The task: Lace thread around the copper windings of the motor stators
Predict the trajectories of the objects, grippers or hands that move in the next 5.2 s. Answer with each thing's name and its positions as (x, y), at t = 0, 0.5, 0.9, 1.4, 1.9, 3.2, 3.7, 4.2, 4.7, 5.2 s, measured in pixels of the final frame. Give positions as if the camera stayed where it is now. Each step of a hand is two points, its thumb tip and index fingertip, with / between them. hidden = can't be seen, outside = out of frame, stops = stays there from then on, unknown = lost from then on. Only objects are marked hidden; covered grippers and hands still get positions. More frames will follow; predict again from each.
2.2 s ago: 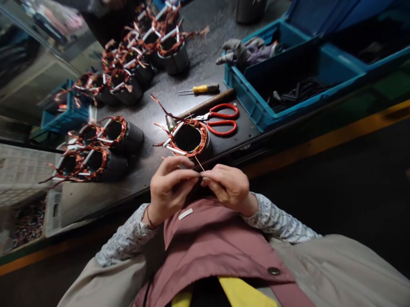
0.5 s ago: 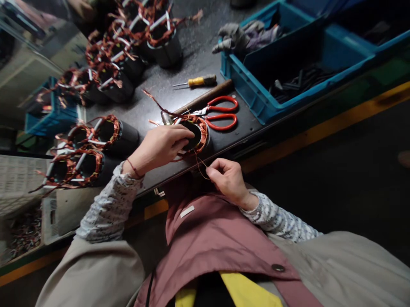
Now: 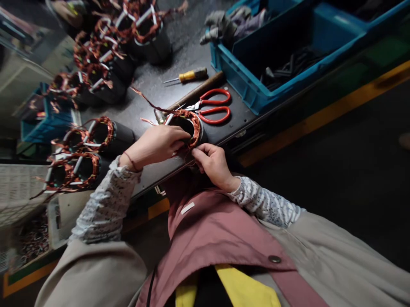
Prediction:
thin tan lacing thread: (191, 152) (194, 152) (197, 152) (199, 150) (196, 146) (194, 148) (194, 148) (198, 154) (193, 160) (183, 155)
left hand: (183, 142)/(189, 141) (185, 136)/(180, 147) (190, 146)/(191, 152) (194, 146)/(196, 149) (194, 151)/(192, 153) (189, 149)/(192, 152) (189, 149)/(192, 153) (189, 152)/(189, 141) (188, 155)/(190, 148) (178, 153)/(177, 140)
right hand: (190, 150)/(195, 159) (200, 161)/(193, 162) (199, 153)/(193, 158) (199, 154)/(197, 150) (198, 152)/(193, 145) (196, 153)/(191, 150) (193, 150)/(197, 156) (200, 153)/(200, 160) (195, 167)/(193, 173) (201, 161)/(188, 163)

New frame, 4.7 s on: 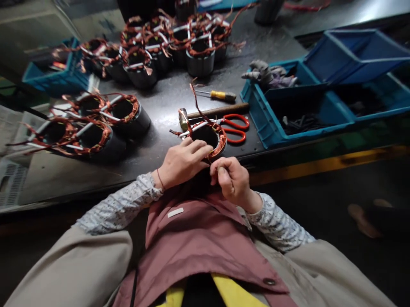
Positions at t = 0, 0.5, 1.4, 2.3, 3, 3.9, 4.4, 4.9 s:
copper-wound motor stator: (207, 141) (207, 138) (204, 136) (204, 136) (204, 132) (152, 118) (151, 132) (58, 72)
copper-wound motor stator: (201, 56) (201, 56) (201, 56) (201, 56) (201, 56) (201, 56) (199, 65) (193, 73)
red-handled scissors: (229, 127) (229, 127) (230, 128) (217, 166) (247, 146) (226, 124) stops
thin tan lacing thread: (210, 164) (201, 157) (197, 151) (192, 156) hidden hidden hidden hidden
left hand: (207, 158)/(210, 153) (198, 153)/(202, 142) (192, 158)/(197, 155) (186, 161)/(194, 164) (206, 151)/(217, 133) (168, 123)/(161, 108) (157, 144)/(157, 124) (62, 78)/(37, 44)
right hand: (218, 170)/(214, 175) (224, 167)/(216, 164) (232, 132)/(225, 120) (203, 170)/(208, 168) (243, 148)/(247, 141) (204, 85)/(206, 86) (181, 69)/(190, 67) (178, 80)/(183, 77)

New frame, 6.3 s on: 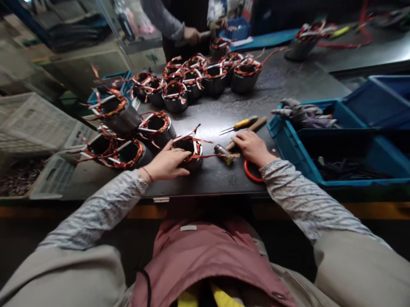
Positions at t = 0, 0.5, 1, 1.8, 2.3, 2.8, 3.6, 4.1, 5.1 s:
copper-wound motor stator: (186, 153) (193, 165) (189, 165) (198, 162) stops
wooden-handled mallet: (239, 140) (244, 131) stops
left hand: (184, 167)/(189, 158) (194, 185)/(197, 178) (197, 179)/(199, 175) (210, 177)/(209, 173) (216, 214)/(219, 211) unknown
right hand: (237, 141)/(229, 139) (201, 181)/(196, 172) (201, 153)/(206, 162) (231, 205)/(232, 192) unknown

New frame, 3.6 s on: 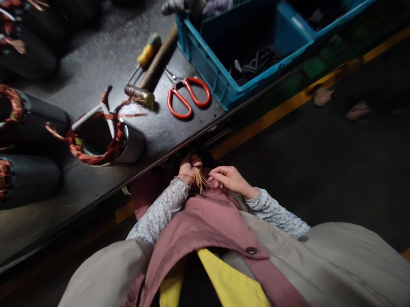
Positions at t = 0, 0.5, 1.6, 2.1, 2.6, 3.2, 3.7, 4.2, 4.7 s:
copper-wound motor stator: (104, 139) (104, 139) (104, 139) (104, 139) (104, 139) (113, 141) (113, 140) (110, 141) (108, 142)
thin tan lacing thread: hidden hidden (210, 165) hidden hidden (125, 180) (119, 159) (114, 156) (118, 159)
left hand: (194, 148)/(191, 156) (191, 149)/(188, 156) (185, 146)/(185, 153) unknown
right hand: (210, 174)/(208, 175) (205, 174)/(199, 169) (220, 167)/(225, 175) unknown

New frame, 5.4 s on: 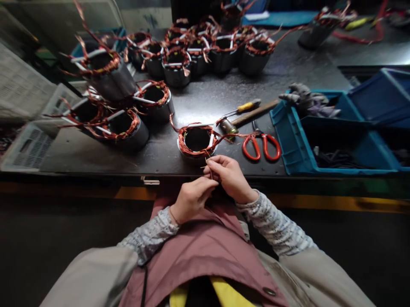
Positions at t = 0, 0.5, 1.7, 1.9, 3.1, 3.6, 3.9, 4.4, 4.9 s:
copper-wound motor stator: (197, 143) (197, 143) (197, 143) (197, 143) (197, 142) (201, 138) (203, 137) (207, 135) (207, 135)
thin tan lacing thread: (209, 168) (209, 156) (211, 155) (211, 154) (215, 163) (251, 173) (240, 186) (227, 199) (247, 199)
left hand: (210, 187)/(219, 187) (206, 158)/(207, 161) (209, 154)/(210, 159) (208, 155)/(208, 157) (208, 155)/(205, 145) (211, 151)/(209, 145) (204, 153)/(209, 142) (225, 166)/(242, 158) (222, 159)/(213, 165)
right hand: (206, 160)/(209, 163) (210, 157)/(209, 161) (213, 157)/(208, 159) (213, 155)/(210, 156) (235, 168)/(232, 186) (328, 210)/(302, 206) unknown

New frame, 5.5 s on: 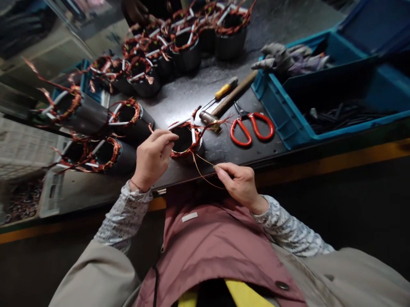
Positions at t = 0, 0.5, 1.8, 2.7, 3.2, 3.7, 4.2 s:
thin tan lacing thread: (204, 168) (199, 165) (212, 194) (236, 210) (247, 217) (255, 197) (205, 163)
left hand: (172, 141)/(179, 139) (181, 142)/(182, 146) (191, 163)/(186, 144) (197, 151)/(193, 144) (199, 149)/(195, 144) (192, 156)/(192, 151) (179, 145)/(186, 141)
right hand: (217, 168)/(212, 172) (204, 159)/(203, 162) (298, 256)/(290, 266) unknown

